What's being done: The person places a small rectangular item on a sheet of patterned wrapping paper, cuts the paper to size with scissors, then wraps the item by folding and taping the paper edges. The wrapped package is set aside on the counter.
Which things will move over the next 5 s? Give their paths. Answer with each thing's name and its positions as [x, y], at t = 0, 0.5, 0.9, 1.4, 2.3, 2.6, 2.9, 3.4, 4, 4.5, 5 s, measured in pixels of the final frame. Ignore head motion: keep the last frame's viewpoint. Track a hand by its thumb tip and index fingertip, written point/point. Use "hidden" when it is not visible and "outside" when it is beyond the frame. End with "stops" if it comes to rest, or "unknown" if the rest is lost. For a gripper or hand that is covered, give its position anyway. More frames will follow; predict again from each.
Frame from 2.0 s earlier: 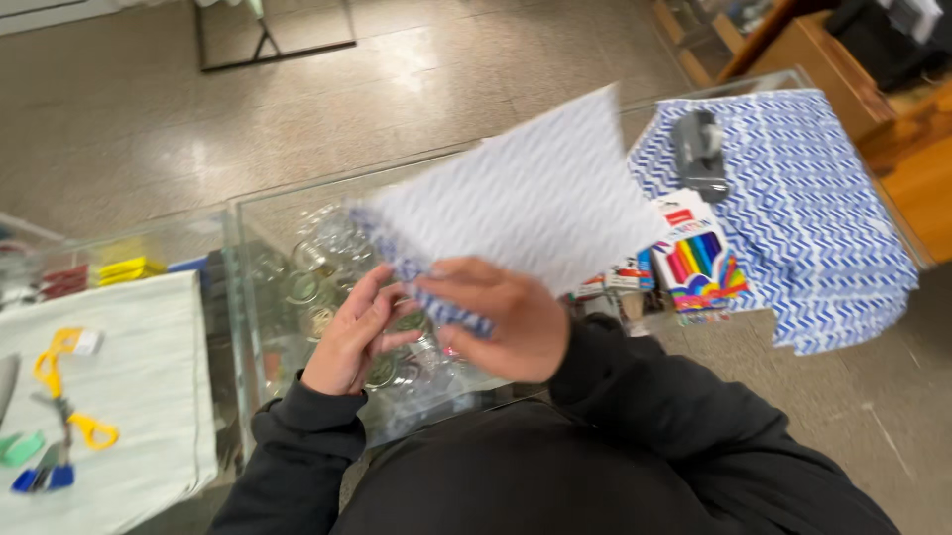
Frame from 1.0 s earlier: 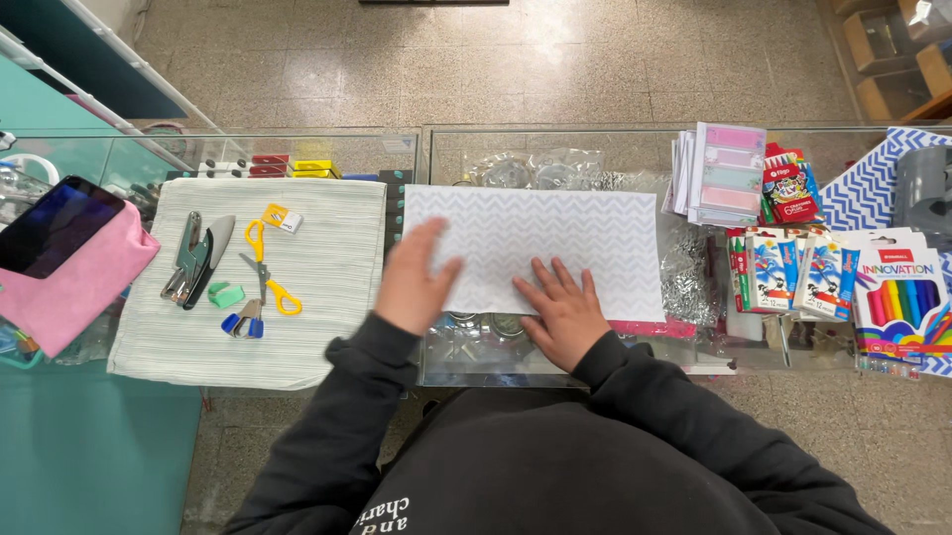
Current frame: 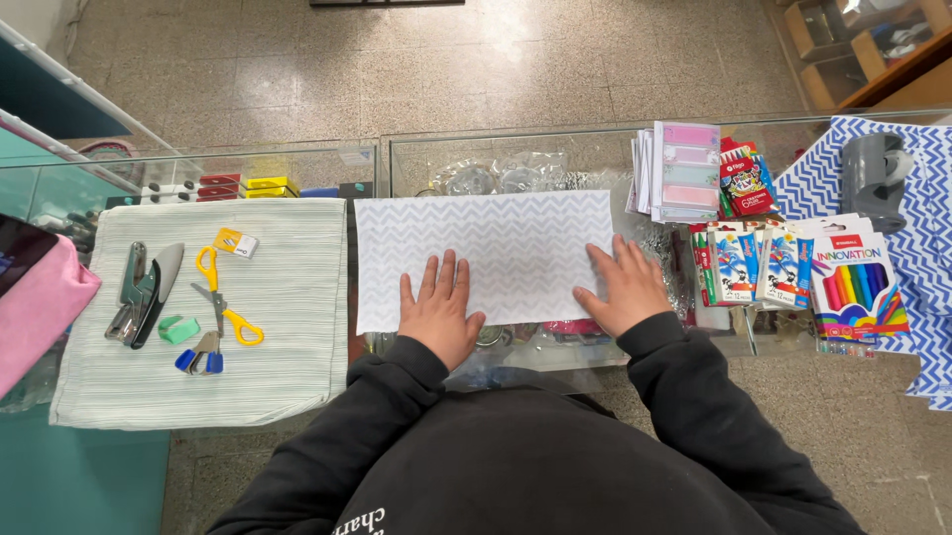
pink striped sticky note pack: [689, 172] [689, 172] [688, 166] [690, 156] [543, 238] [532, 253] [533, 259] [534, 262] [533, 259] [530, 260] [545, 260]
left hand: [484, 315]/[465, 264] [493, 311]/[477, 259] [501, 309]/[477, 258] stops
right hand: [577, 291]/[592, 247] [576, 287]/[578, 259] [658, 203]/[693, 163] [681, 182]/[704, 149] [571, 266]/[555, 225] [510, 297]/[532, 249] [531, 298]/[531, 253] [518, 300]/[531, 256] [521, 296]/[530, 253] [522, 299]/[529, 255] [543, 302]/[544, 253]

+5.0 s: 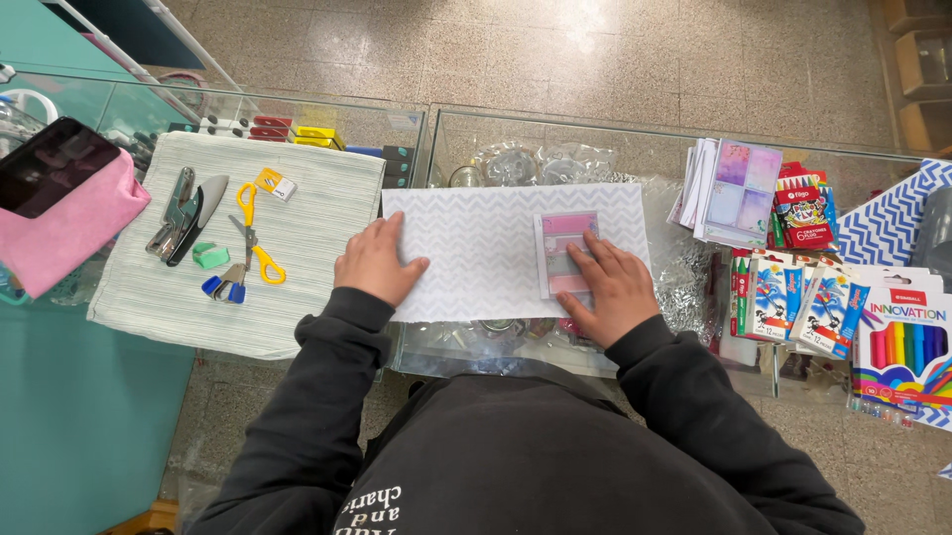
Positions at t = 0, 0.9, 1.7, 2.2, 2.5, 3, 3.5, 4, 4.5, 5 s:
chevron wrapping paper sheet: [515, 251] [510, 246] [505, 242] [494, 233] [489, 241] [468, 241] [477, 245] [458, 250] [448, 253] [457, 262]
pink striped sticky note pack: [568, 253] [545, 251] [546, 251] [562, 252] [602, 246] [652, 243] stops
left hand: [423, 261]/[395, 215] [419, 276]/[374, 225] [382, 238]/[377, 226] [362, 223]/[362, 211] [361, 241]/[360, 230] [335, 242]/[333, 231] [344, 254]/[343, 243] [325, 261]/[327, 251] [314, 266]/[315, 255] [321, 260]/[320, 252]
right hand: [558, 295]/[569, 246] [534, 298]/[541, 248] [536, 298]/[543, 248] [545, 298]/[559, 250] [585, 279]/[607, 247] [622, 276]/[625, 240] [566, 271]/[588, 240] [562, 243]/[561, 225] [550, 248]/[566, 180] [568, 257]/[592, 203]

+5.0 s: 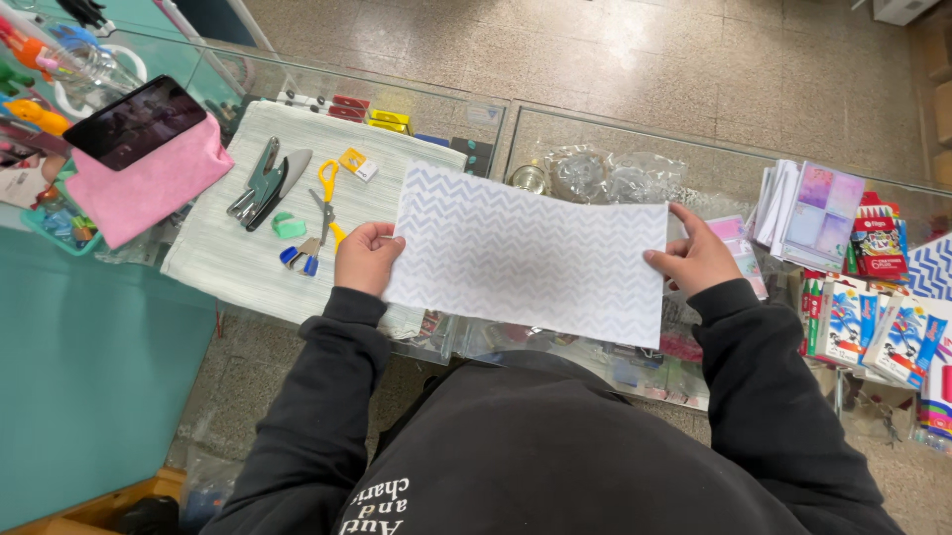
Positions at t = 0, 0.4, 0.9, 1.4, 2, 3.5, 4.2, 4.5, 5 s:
chevron wrapping paper sheet: [528, 257] [542, 249] [531, 244] [531, 244] [531, 244] [531, 244] [531, 244] [534, 241] [543, 238]
yellow-handled scissors: [329, 211] [329, 211] [329, 211] [318, 205] [455, 253] [585, 246] [599, 228] [597, 232] [607, 231]
left hand: [400, 240]/[398, 233] [322, 238]/[312, 222] [335, 239]/[312, 240] [316, 234]/[312, 243] [409, 246]/[397, 246] [491, 286]/[495, 278] [496, 318]/[511, 313] [481, 286]/[473, 292] [471, 271]/[446, 287]
right hand: [650, 261]/[675, 211] [647, 231]/[678, 182] [599, 241]/[615, 199] [499, 292]/[490, 280] [529, 264]/[498, 255] [563, 279]/[559, 274] [602, 245]/[584, 259] [602, 250]/[585, 267] [607, 254]/[592, 269]

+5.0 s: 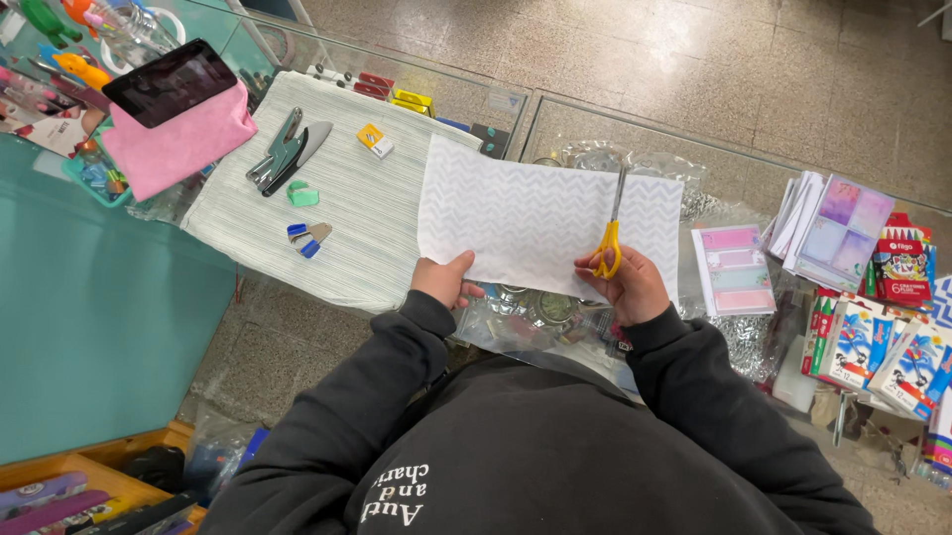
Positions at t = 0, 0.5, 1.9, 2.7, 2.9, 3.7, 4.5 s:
chevron wrapping paper sheet: [547, 227] [533, 177] [552, 159] [554, 166] [552, 178] [555, 195] [571, 190]
yellow-handled scissors: [613, 226] [550, 291] [549, 281] [555, 276] [553, 278] [554, 275] [560, 259]
left hand: [472, 253]/[447, 268] [466, 236]/[459, 226] [467, 216]/[481, 243] [474, 221]/[489, 249] [473, 224]/[488, 249] [475, 238]/[485, 263] [479, 243]/[480, 241]
right hand: [610, 249]/[594, 263] [554, 312]/[543, 330] [544, 310]/[535, 321] [547, 308]/[536, 314] [548, 308]/[536, 317] [550, 302]/[535, 314] [554, 284]/[540, 295]

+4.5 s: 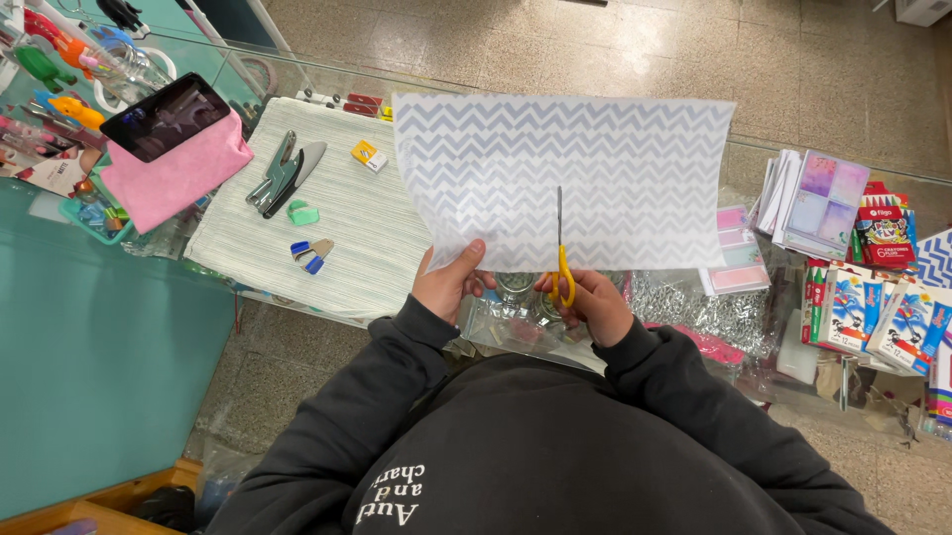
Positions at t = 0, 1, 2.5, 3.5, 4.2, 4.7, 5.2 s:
chevron wrapping paper sheet: [565, 184] [591, 192] [575, 219] [569, 228] [578, 228] [580, 239] [580, 240]
yellow-handled scissors: [561, 251] [565, 247] [566, 270] [568, 270] [565, 257] [566, 251] [564, 245]
left hand: [481, 244]/[481, 242] [473, 243]/[472, 266] [505, 179]/[509, 175] [515, 178]/[515, 169] [518, 180]/[520, 174] [523, 184]/[527, 178] [525, 186]/[527, 182]
right hand: [558, 276]/[545, 289] [562, 280]/[558, 286] [571, 305]/[569, 310] [568, 307]/[565, 307] [567, 293]/[566, 298] [565, 289]/[567, 295] [564, 280]/[571, 292]

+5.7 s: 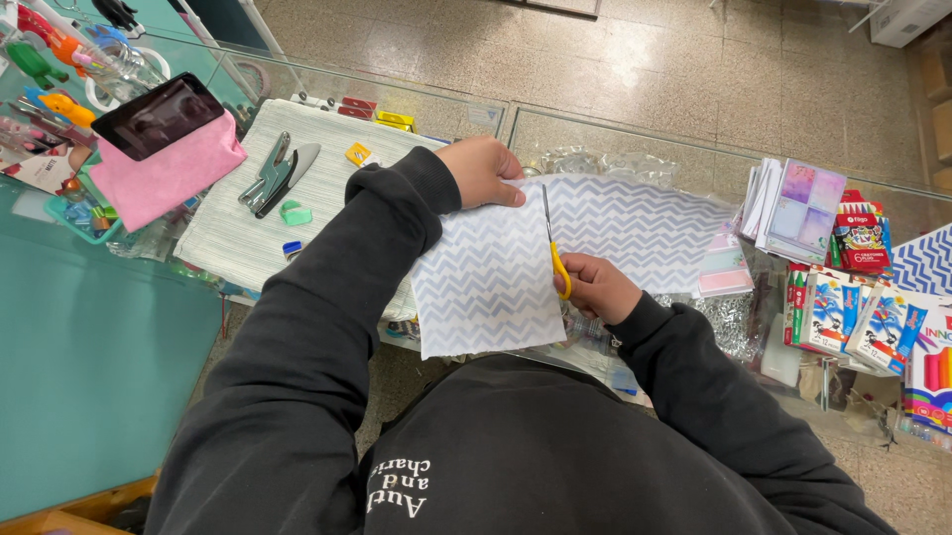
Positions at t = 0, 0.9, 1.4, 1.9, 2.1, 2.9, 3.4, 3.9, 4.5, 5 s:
chevron wrapping paper sheet: [573, 245] [582, 227] [582, 227] [582, 227] [582, 227] [581, 230] [586, 244] [582, 252] stops
chevron wrapping paper offcut: hidden [448, 269] [392, 222] [372, 212] stops
pink striped sticky note pack: [724, 265] [724, 265] [724, 265] [724, 265] [724, 265] [724, 265] [709, 247] [695, 261] [668, 245] [576, 264]
yellow-handled scissors: [553, 245] [550, 239] [549, 250] [483, 250] [417, 211] [365, 223] stops
left hand: [519, 200]/[521, 197] [482, 196]/[481, 184] [403, 149]/[404, 119] [483, 257]/[473, 263] [412, 224]/[403, 225] [437, 240]/[436, 210] [537, 293]/[546, 262] [539, 301]/[543, 270] stops
right hand: [550, 275]/[556, 285] [546, 265]/[548, 277] [543, 272]/[535, 284] [475, 292]/[477, 290] [466, 295]/[457, 275] [589, 304]/[591, 273] [690, 284]/[723, 249] [685, 283]/[740, 230] [687, 240]/[695, 226] [592, 260]/[603, 233]

